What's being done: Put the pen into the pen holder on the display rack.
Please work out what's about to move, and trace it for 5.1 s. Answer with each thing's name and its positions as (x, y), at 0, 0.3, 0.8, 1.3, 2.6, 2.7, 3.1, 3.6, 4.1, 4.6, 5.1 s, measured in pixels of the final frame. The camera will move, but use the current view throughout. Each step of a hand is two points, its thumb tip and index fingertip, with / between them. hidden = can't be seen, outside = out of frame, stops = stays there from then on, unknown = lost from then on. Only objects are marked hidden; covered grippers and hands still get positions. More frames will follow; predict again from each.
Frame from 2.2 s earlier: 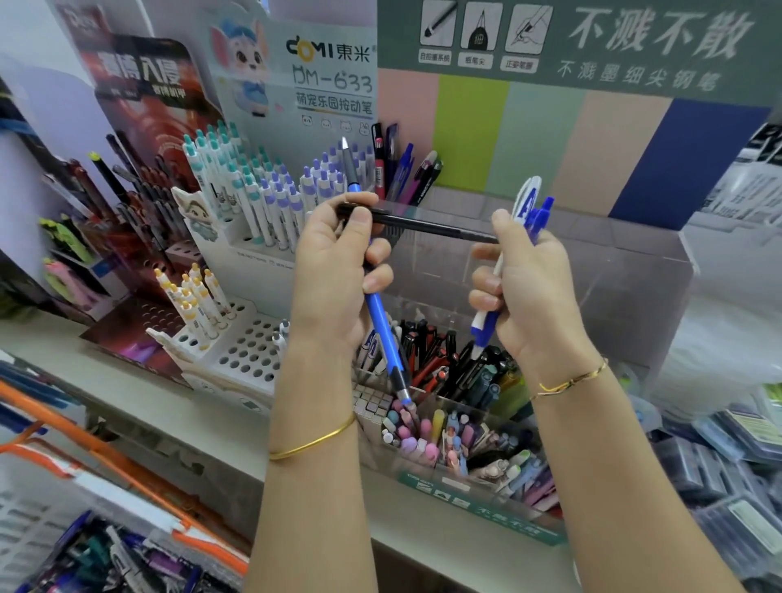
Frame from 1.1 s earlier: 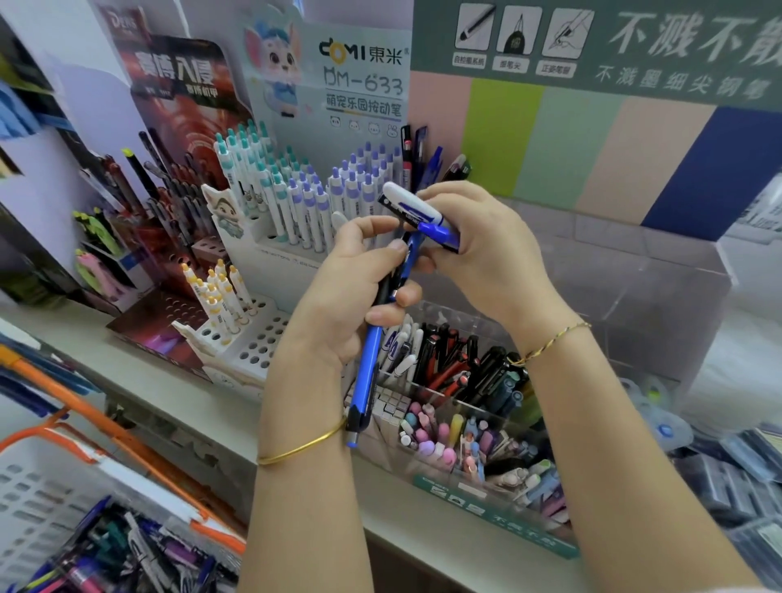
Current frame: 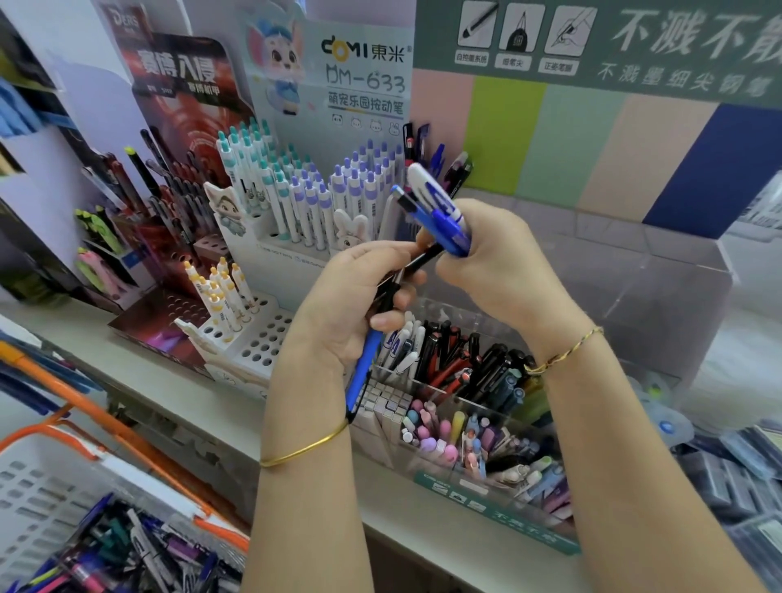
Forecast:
translucent blue ballpoint pen: (452, 235) (474, 228) (510, 275) (516, 247) (481, 278) (481, 279) (491, 241) (478, 258) (433, 228) (460, 127) (417, 171)
white pen with blue clip: (440, 205) (468, 204) (515, 236) (531, 215) (469, 270) (470, 270) (484, 226) (469, 249) (418, 226) (371, 240) (380, 236)
slim black pen: (406, 271) (435, 214) (490, 267) (500, 209) hidden hidden (467, 239) hidden hidden hidden (370, 231)
blue and black mechanical pencil: (430, 225) (459, 221) (495, 242) (512, 222) (463, 289) (464, 289) (469, 233) (461, 249) (408, 226) (360, 226) (365, 225)
blue and black mechanical pencil: (367, 355) (367, 325) (401, 262) (444, 214) (454, 283) (454, 283) (457, 245) (448, 261) (397, 232) (350, 229) (352, 225)
left hand: (407, 257)/(429, 255) (367, 218)/(380, 234) (357, 227)/(339, 202) (395, 219)/(385, 200) (436, 188)/(456, 205) (443, 187)/(463, 192) (454, 224)/(485, 233) (482, 254)/(500, 259) (437, 222)/(446, 221) (377, 220)/(375, 222) (384, 222)/(386, 216)
right hand: (448, 259)/(428, 236) (453, 238)/(474, 236) (472, 259)/(481, 254) (465, 197)/(472, 200) (413, 266)/(413, 273) (411, 260)/(421, 267) (440, 202)/(458, 208) (428, 228)/(426, 253) (425, 195)/(432, 208) (479, 108)/(493, 100) (413, 133)/(433, 146)

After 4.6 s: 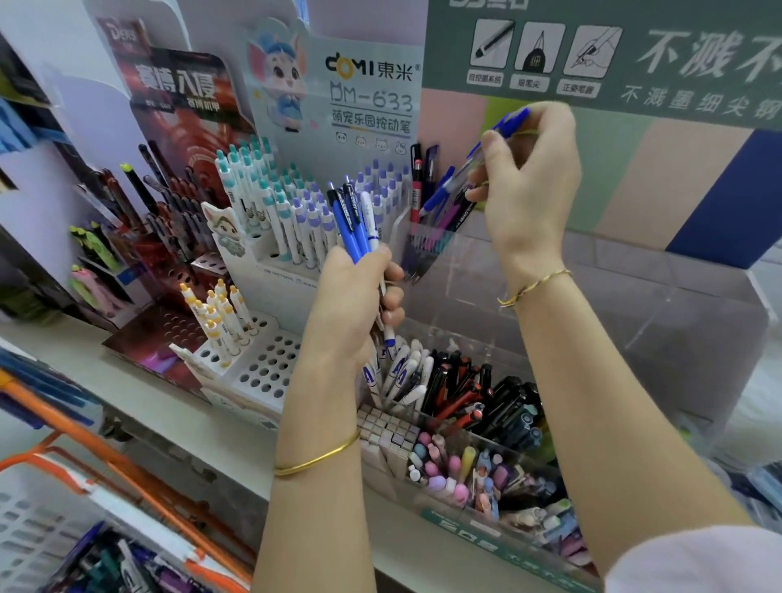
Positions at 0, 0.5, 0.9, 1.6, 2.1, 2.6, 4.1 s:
translucent blue ballpoint pen: (477, 156) (426, 197) (424, 196) (424, 196) hidden hidden hidden
white pen with blue clip: (378, 269) (384, 265) (394, 268) (475, 168) (431, 218) (454, 228) (454, 228)
slim black pen: hidden (376, 260) (381, 247) (391, 257) (395, 261) (423, 266) (392, 245)
blue and black mechanical pencil: (365, 254) (371, 254) (377, 256) (383, 259) (387, 257) (417, 247) (482, 186)
blue and black mechanical pencil: (354, 257) (357, 254) (364, 260) (372, 260) (372, 261) (401, 253) (379, 257)
left hand: (383, 248)/(381, 250) (391, 251)/(393, 244) (398, 252)/(404, 248) (400, 256)/(407, 252) (403, 256)/(411, 250) (433, 254)/(447, 242) (404, 248)/(420, 242)
right hand: (494, 132)/(511, 125) (422, 155)/(443, 168) (471, 147)/(473, 151) (483, 123)/(504, 119) (444, 148)/(451, 177) (438, 203)/(445, 224) (499, 159)/(520, 138)

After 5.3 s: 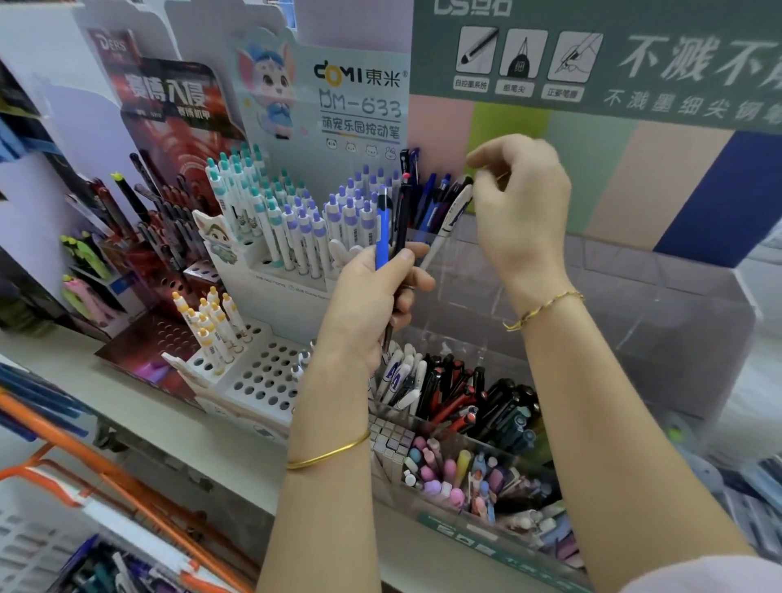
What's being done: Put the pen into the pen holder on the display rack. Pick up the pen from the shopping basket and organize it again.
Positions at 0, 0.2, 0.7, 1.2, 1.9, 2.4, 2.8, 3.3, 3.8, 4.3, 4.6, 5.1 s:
slim black pen: (396, 251) (419, 252) (456, 159) (420, 200) hidden hidden hidden hidden hidden hidden hidden hidden
blue and black mechanical pencil: (381, 257) (401, 262) (363, 267) (378, 261) (450, 175) (417, 204) (430, 220) hidden hidden hidden hidden hidden
left hand: (406, 254)/(425, 249) (430, 260)/(446, 256) (385, 260)/(397, 257) (377, 252)/(396, 257) (390, 248)/(381, 234) (387, 256)/(387, 242) (395, 275)/(401, 259) (211, 488)/(217, 468) outside (116, 570)/outside outside outside
right hand: (486, 167)/(469, 156) (424, 211)/(425, 191) (481, 117)/(498, 86) (434, 167)/(432, 148) (470, 141)/(482, 121) (435, 152)/(432, 142) (504, 181)/(460, 146) (230, 433)/(184, 423) (144, 588)/outside (140, 584)/(97, 587) (141, 589)/outside outside

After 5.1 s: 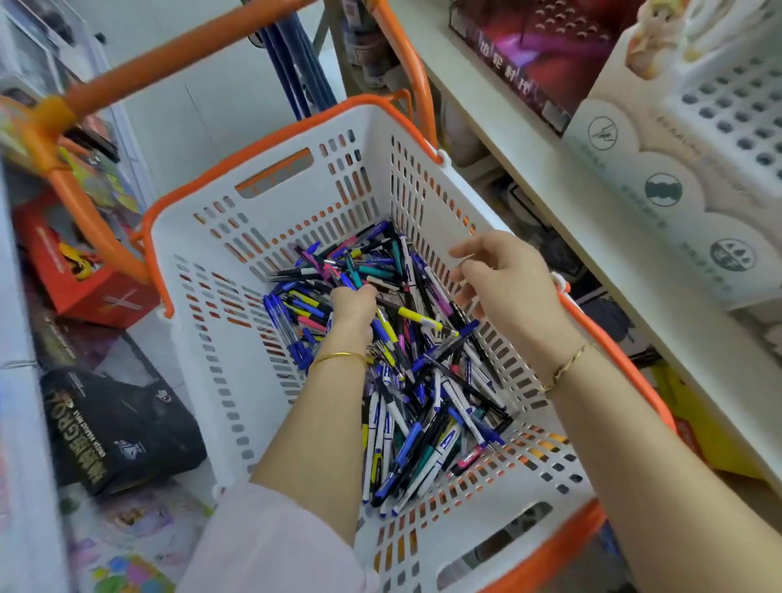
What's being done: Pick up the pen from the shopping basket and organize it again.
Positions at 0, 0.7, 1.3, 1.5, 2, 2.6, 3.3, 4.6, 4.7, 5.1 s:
yellow and black mechanical pencil: hidden (383, 299) (641, 193) outside hidden hidden hidden hidden hidden hidden
yellow and black mechanical pencil: hidden (388, 337) (609, 230) outside hidden hidden hidden hidden hidden hidden
white and black mechanical pencil: hidden hidden (564, 106) outside hidden hidden hidden hidden hidden hidden
teal and black mechanical pencil: hidden hidden (537, 104) outside hidden hidden hidden hidden hidden hidden
blue ballpoint pen with rubber grip: (349, 284) (364, 334) (549, 184) outside hidden hidden hidden hidden hidden hidden
left hand: (370, 289)/(356, 294) (368, 299)/(376, 309) (571, 110)/(557, 125) outside unknown
right hand: (481, 268)/(452, 251) (486, 264)/(452, 247) outside unknown

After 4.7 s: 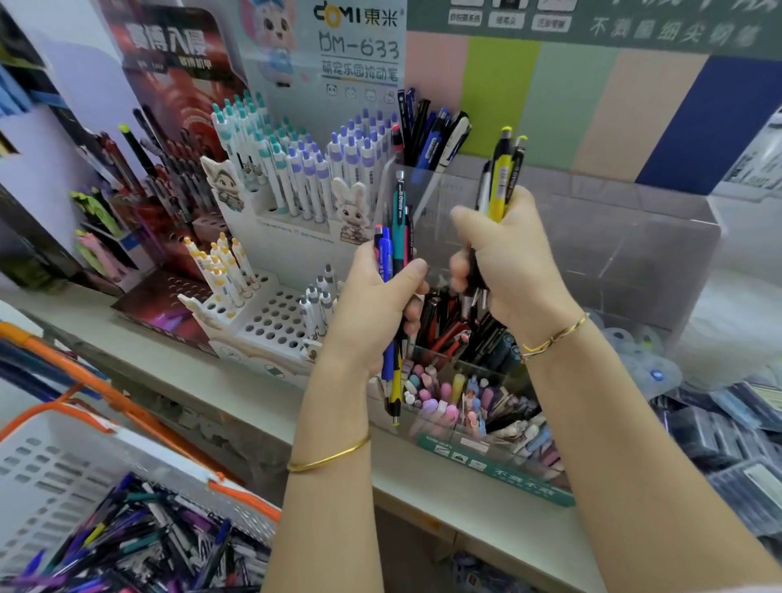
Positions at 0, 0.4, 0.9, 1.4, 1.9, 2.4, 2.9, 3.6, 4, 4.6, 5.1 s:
yellow and black mechanical pencil: (496, 208) (471, 220) (512, 211) (486, 224) (472, 260) (508, 228) (490, 226) (516, 203) (418, 262) (450, 243) (468, 230)
yellow and black mechanical pencil: (508, 202) (478, 212) (503, 211) (482, 236) (461, 260) (500, 217) (504, 211) (509, 204) (410, 243) (451, 214) hidden
yellow and black mechanical pencil: (397, 367) (387, 364) (407, 357) (398, 360) (384, 295) (424, 238) (456, 272) (473, 257) (456, 269) (433, 286) (447, 277)
white and black mechanical pencil: (480, 220) (454, 224) (494, 217) (472, 234) (451, 272) (480, 223) (476, 236) (499, 216) (471, 228) (434, 244) (454, 232)
teal and black mechanical pencil: (398, 245) (424, 230) (471, 244) (459, 276) (454, 254) (492, 217) hidden hidden hidden hidden hidden
pink and black mechanical pencil: (408, 263) (408, 270) (408, 278) (426, 268) (437, 290) (462, 252) hidden hidden hidden hidden hidden
pink and black mechanical pencil: hidden hidden (389, 296) (379, 300) (342, 293) (357, 293) (385, 290) (339, 295) (337, 288) (392, 284) (424, 266)
blue ballpoint pen with rubber grip: (387, 306) (396, 309) (385, 312) (374, 312) (342, 299) (357, 302) (371, 318) (331, 321) (320, 314) (390, 306) (432, 298)
slim black pen: hidden hidden (397, 284) (387, 288) (360, 291) (365, 289) (396, 284) (403, 263) (419, 307) (405, 257) (424, 238)
left hand: (420, 261)/(411, 255) (435, 261)/(427, 250) (414, 262)/(419, 254) (401, 265)/(413, 258) (344, 254)/(360, 238) (360, 247)/(371, 244) (412, 277)/(423, 277) (368, 283)/(379, 278) (367, 289)/(369, 288) (388, 237)/(420, 238) (422, 232)/(461, 239)
right hand: (458, 205)/(478, 206) (409, 222)/(439, 229) (475, 216)/(492, 213) (437, 222)/(435, 237) (420, 298)/(411, 277) (427, 225)/(427, 224) (429, 244)/(442, 241) (454, 214)/(484, 198) (398, 279)/(405, 263) (397, 258)/(405, 251) (418, 232)/(442, 231)

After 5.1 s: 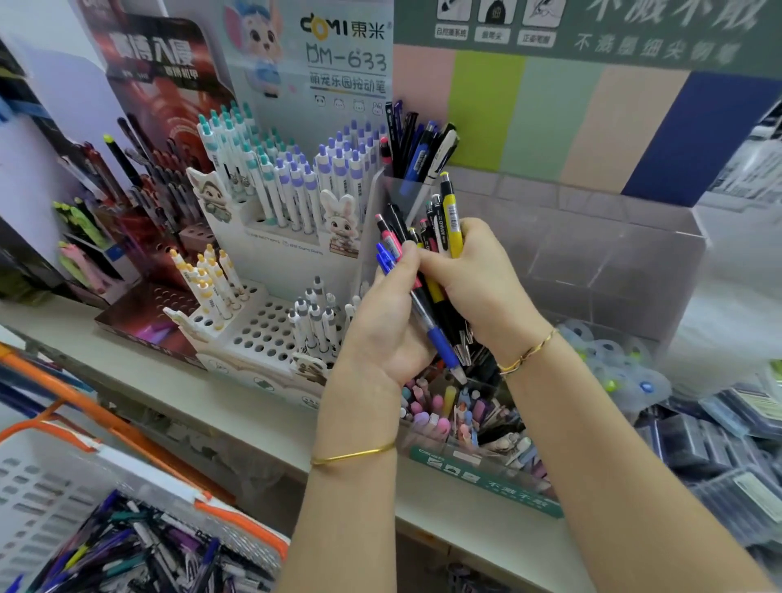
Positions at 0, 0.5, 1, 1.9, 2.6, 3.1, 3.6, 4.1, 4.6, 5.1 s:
yellow and black mechanical pencil: (456, 245) (461, 246) (475, 249) (411, 164) (411, 164) (411, 164) (411, 164) hidden hidden hidden
yellow and black mechanical pencil: hidden hidden hidden (390, 199) (447, 149) (473, 113) (429, 174) (430, 170) (431, 165) hidden
white and black mechanical pencil: (442, 245) (449, 251) (455, 257) (385, 216) (384, 229) (384, 223) (390, 215) (438, 223) (428, 225) (446, 221)
teal and black mechanical pencil: hidden hidden hidden hidden hidden hidden hidden (447, 198) (480, 142) (457, 161)
pink and black mechanical pencil: (413, 279) (445, 289) (438, 250) (373, 207) (370, 219) (372, 217) (378, 213) (425, 213) (413, 217) (430, 213)
blue ballpoint pen with rubber grip: (422, 312) (443, 314) (436, 291) (371, 246) (373, 254) (372, 253) (377, 249) (413, 254) (408, 255) (418, 252)
slim black pen: (413, 251) (420, 240) (406, 222) (346, 180) (343, 192) (345, 193) (351, 189) (408, 183) (390, 183) (410, 168)
left hand: (410, 246)/(450, 252) (437, 236)/(455, 235) (460, 224)/(454, 209) (399, 193)/(397, 190) (399, 205)/(388, 202) (396, 207)/(389, 202) (404, 200)/(401, 190) (453, 206)/(462, 186) (437, 214)/(432, 206) (459, 206)/(455, 194)
right hand: (406, 246)/(431, 244) (435, 223)/(457, 263) (447, 202)/(459, 242) (451, 100)/(436, 80) (452, 112)/(462, 104) (481, 79)/(496, 67) (440, 124)/(444, 131) (441, 178)/(444, 177) (488, 115)/(495, 101) (498, 135)/(496, 128)

